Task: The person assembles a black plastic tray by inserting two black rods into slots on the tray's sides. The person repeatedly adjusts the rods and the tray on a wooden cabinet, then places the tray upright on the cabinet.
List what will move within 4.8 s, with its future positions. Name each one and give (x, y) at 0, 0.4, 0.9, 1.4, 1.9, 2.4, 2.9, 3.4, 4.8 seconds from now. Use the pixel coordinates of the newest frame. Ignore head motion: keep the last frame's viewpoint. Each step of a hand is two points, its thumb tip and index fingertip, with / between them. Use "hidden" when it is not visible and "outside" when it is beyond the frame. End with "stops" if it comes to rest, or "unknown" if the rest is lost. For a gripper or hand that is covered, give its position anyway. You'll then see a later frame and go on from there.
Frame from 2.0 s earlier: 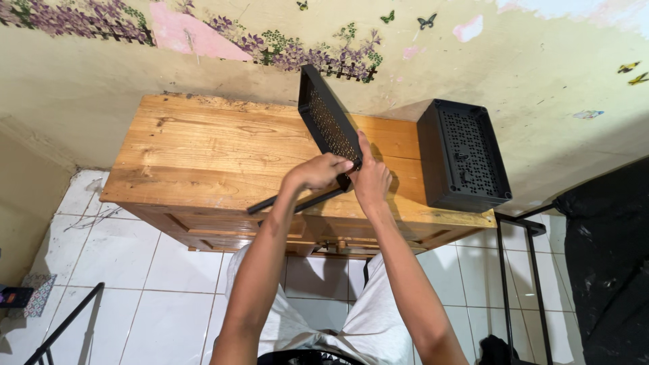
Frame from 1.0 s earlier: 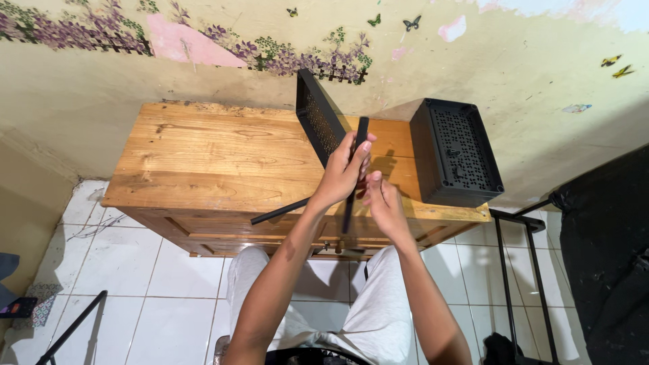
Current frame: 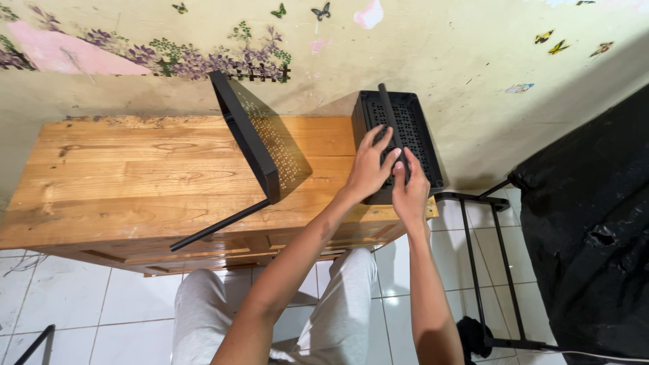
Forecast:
black perforated plastic tray: (246, 137) (246, 137) (246, 137) (246, 137) (246, 137) (246, 137) (246, 137) (246, 137) (238, 116)
black rod: (393, 128) (393, 128) (392, 131) (393, 132) (387, 134) (382, 130) (377, 130) stops
left hand: (396, 153)/(389, 129) (392, 164)/(393, 144) (389, 165)/(388, 150) (391, 165)/(391, 147) (389, 166)/(386, 147) (390, 168)/(393, 148) (390, 166)/(391, 147) (385, 169)/(389, 148) (262, 188)/(253, 193)
right hand: (399, 163)/(407, 148) (398, 154)/(404, 138) (399, 159)/(408, 147) (397, 160)/(408, 146) (389, 168)/(396, 145) (398, 173)/(398, 152) (398, 167)/(400, 152) (406, 151)/(416, 140) (277, 148)/(276, 141)

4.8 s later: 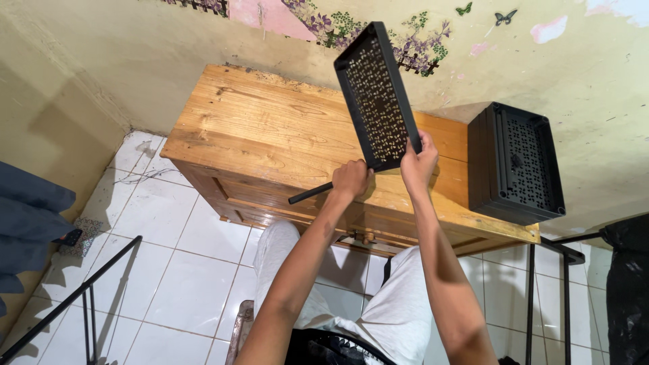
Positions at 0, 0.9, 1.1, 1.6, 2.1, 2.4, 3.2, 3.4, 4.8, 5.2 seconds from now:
black perforated plastic tray: (377, 98) (413, 119) (425, 130) (434, 173) (444, 162) (412, 129) (390, 115) (387, 119) (390, 111) (393, 113)
black rod: (328, 187) (309, 178) (310, 176) (328, 163) (350, 201) (358, 190) (397, 174) (413, 181) stops
left hand: (372, 170)/(360, 172) (333, 148)/(331, 145) (339, 142)/(335, 136) (370, 137)/(367, 110) (382, 142)/(378, 120) (360, 133)/(345, 116) (358, 132)/(352, 143) (364, 125)/(356, 127) (375, 117)/(381, 108) (377, 120)/(384, 113)
right hand: (410, 137)/(411, 130) (374, 175)/(394, 182) (367, 158)/(383, 142) (383, 137)/(391, 115) (394, 143)/(395, 130) (371, 154)/(370, 151) (373, 153)/(368, 155) (371, 153)/(370, 159) (365, 155)/(370, 149) (370, 152)/(372, 161)

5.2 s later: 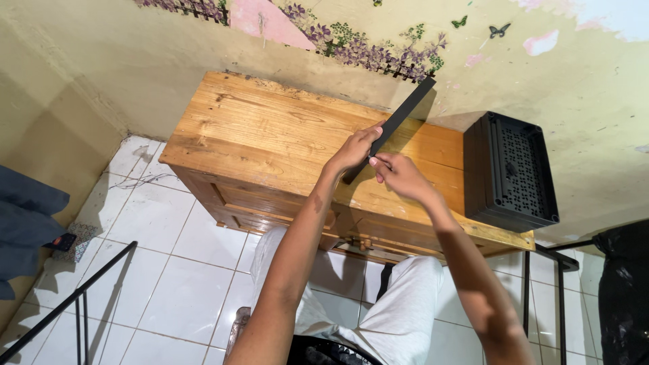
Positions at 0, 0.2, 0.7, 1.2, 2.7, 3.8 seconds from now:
left hand: (378, 130)/(384, 123) (379, 135)/(384, 128) (385, 132)/(391, 126) (376, 130)/(382, 125) (383, 132)/(389, 127) (383, 131)/(380, 149)

